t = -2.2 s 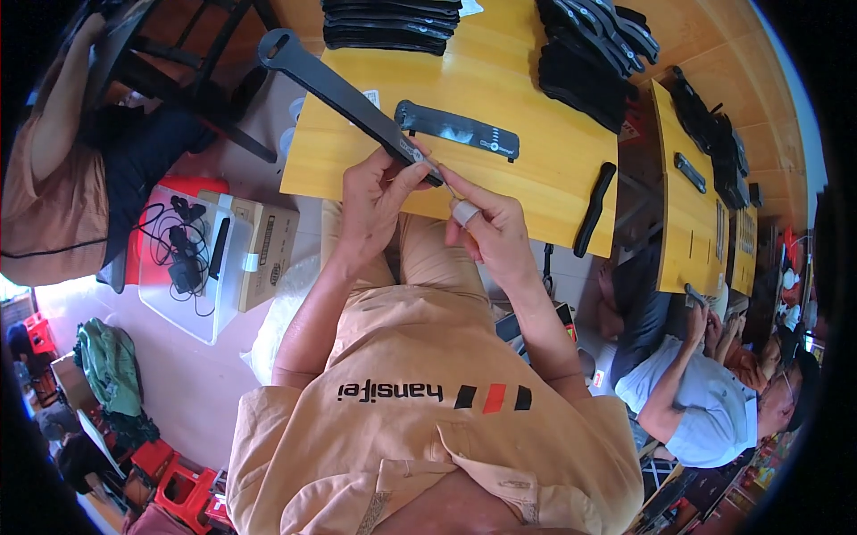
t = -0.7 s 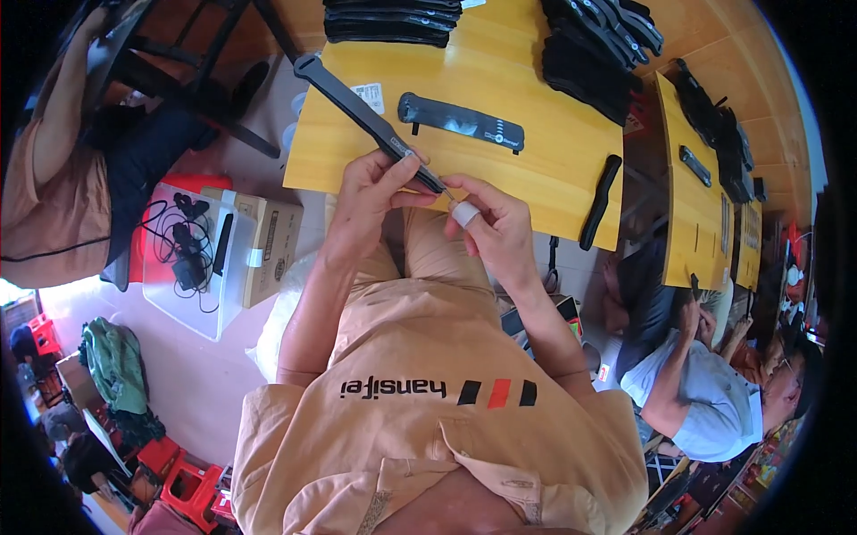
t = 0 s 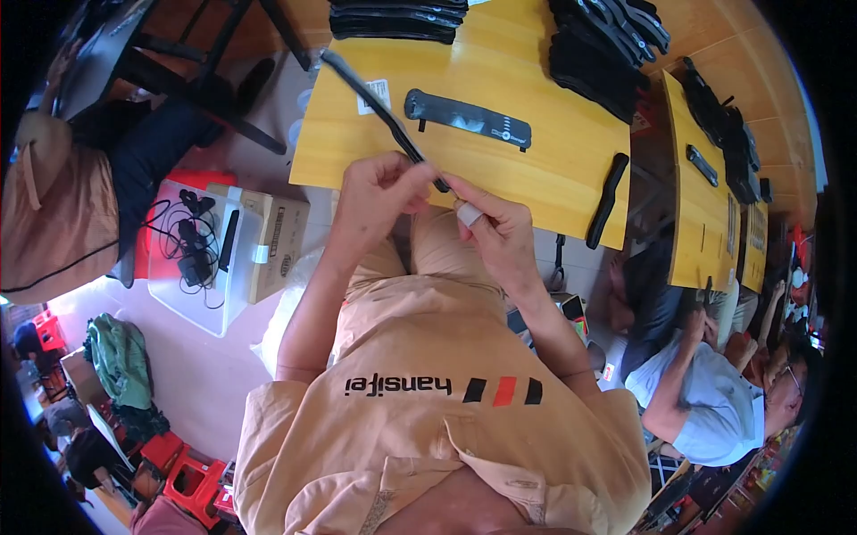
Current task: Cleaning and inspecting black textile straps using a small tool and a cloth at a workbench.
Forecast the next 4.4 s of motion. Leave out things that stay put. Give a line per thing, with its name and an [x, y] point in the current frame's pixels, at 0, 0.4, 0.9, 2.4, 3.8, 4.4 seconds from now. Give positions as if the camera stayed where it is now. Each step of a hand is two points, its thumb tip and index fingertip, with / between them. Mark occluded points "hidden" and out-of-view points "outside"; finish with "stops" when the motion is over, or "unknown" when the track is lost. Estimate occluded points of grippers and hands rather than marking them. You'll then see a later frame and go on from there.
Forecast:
bundle of black straps: [386, 118] [404, 120] [408, 138] [445, 205] [353, 116] [361, 102]
black strap with white logo: hidden hidden hidden hidden [681, 109] [426, 175]
small orange-handled tool: [457, 202] hidden hidden hidden hidden [524, 245]
left hand: [429, 167]/[431, 182] [443, 197]/[429, 205] [437, 207]/[427, 231] [441, 256]/[428, 280] [347, 160]/[355, 168] [476, 220]/[485, 198]
right hand: [461, 213]/[446, 181] [462, 217]/[443, 188] [473, 236]/[440, 203] [458, 258]/[470, 282] [696, 178]/[696, 165] [512, 226]/[503, 201]

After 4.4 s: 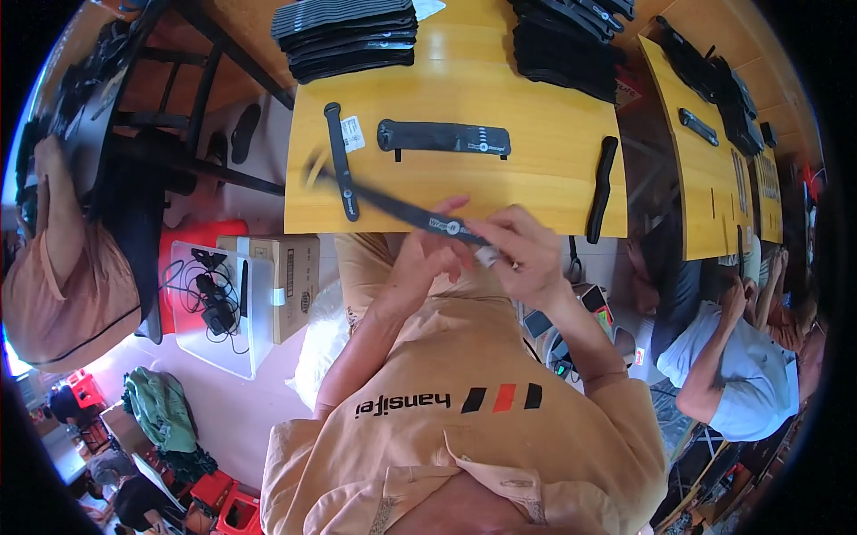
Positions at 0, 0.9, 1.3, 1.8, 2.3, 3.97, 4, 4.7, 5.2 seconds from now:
black strap with white logo: [402, 210] [444, 171] [450, 151] [450, 148] [449, 148] [448, 149] [448, 149] [450, 149] [443, 149]
small orange-handled tool: [510, 262] [541, 195] [535, 154] [533, 154] [531, 151] [529, 151] [530, 151] [530, 147] [548, 176]
left hand: [461, 244]/[469, 218] [384, 169]/[386, 169] [391, 151]/[387, 148] [391, 147]/[385, 146] [391, 148]/[385, 147] [389, 144]/[379, 147] [389, 144]/[379, 147] [387, 143]/[374, 141] [345, 175]/[324, 172]
right hand: [497, 244]/[481, 223] [514, 180]/[512, 175] [510, 156]/[510, 153] [510, 157]/[511, 154] [509, 156]/[512, 154] [508, 154]/[513, 153] [508, 154]/[513, 153] [508, 152]/[513, 152] [526, 173]/[525, 170]

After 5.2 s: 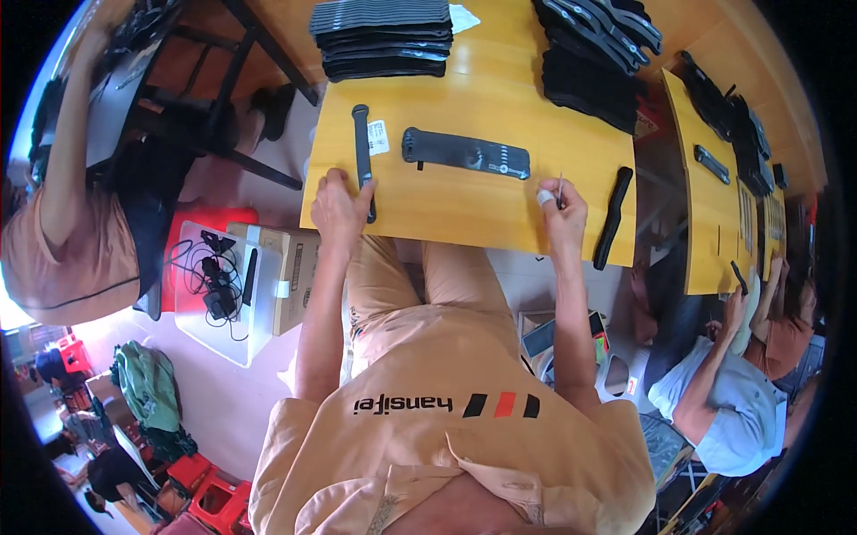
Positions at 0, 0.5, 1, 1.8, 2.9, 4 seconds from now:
bundle of black straps: [364, 160] [377, 175] [348, 172] [325, 178] [336, 182] [367, 290]
small orange-handled tool: [561, 198] [442, 257] [451, 235] [437, 239] [438, 244] [443, 265]
left hand: [363, 177]/[343, 173] [393, 194]/[392, 191] [383, 194]/[394, 191] [396, 203]/[391, 185] [403, 208]/[400, 193] [427, 227]/[412, 209]
right hand: [540, 194]/[539, 191] [416, 228]/[418, 218] [456, 240]/[436, 212] [448, 252]/[429, 202] [451, 255]/[433, 202] [438, 251]/[429, 203]

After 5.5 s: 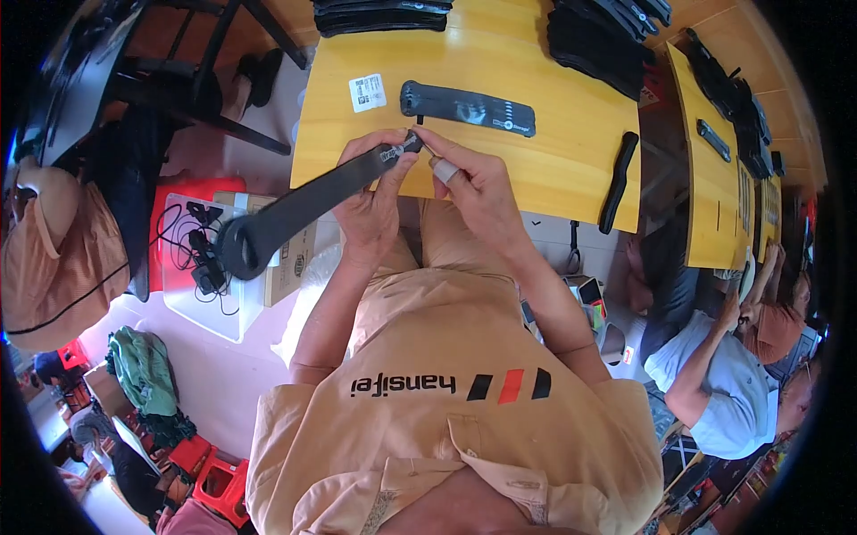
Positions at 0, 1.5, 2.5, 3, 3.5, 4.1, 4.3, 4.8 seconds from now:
bundle of black straps: [328, 191] [364, 124] [389, 135] [433, 169] [471, 226] [461, 249] [423, 242] [272, 162]
black strap with white logo: hidden hidden hidden hidden [472, 243] [468, 242] [588, 199] [757, 223]
small orange-handled tool: [437, 160] [432, 195] [446, 208] [469, 225] [493, 247] [493, 263] [638, 249] [744, 258]
left hand: [413, 155]/[400, 139] [400, 150]/[409, 160] [425, 195]/[413, 220] [429, 215]/[417, 243] [434, 261]/[413, 286] [425, 251]/[400, 290] [334, 265]/[313, 293] [235, 236]/[249, 255]
right hand: [446, 161]/[427, 123] [443, 198]/[413, 167] [460, 216]/[432, 186] [441, 229]/[446, 218] [485, 235]/[502, 260] [486, 222]/[506, 251] [685, 190]/[684, 201] [778, 250]/[774, 235]

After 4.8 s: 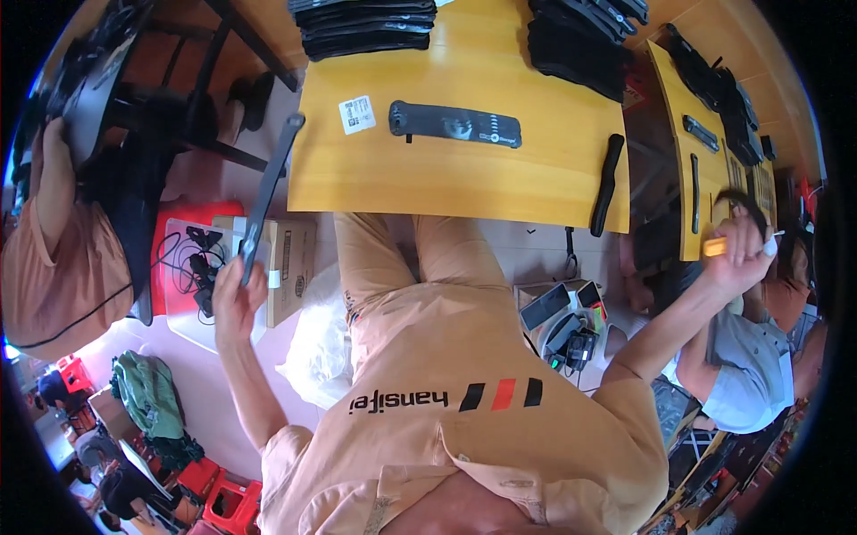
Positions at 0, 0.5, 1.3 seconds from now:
bundle of black straps: [269, 187] [336, 139] [343, 140]
black strap with white logo: [743, 207] [663, 125] [452, 202]
small orange-handled tool: [734, 243] [698, 195] [541, 247]
left hand: [237, 259]/[250, 277] [326, 177]/[333, 179] [443, 182]/[475, 188]
right hand: [767, 230]/[761, 217] [689, 184]/[691, 173] [517, 244]/[505, 221]

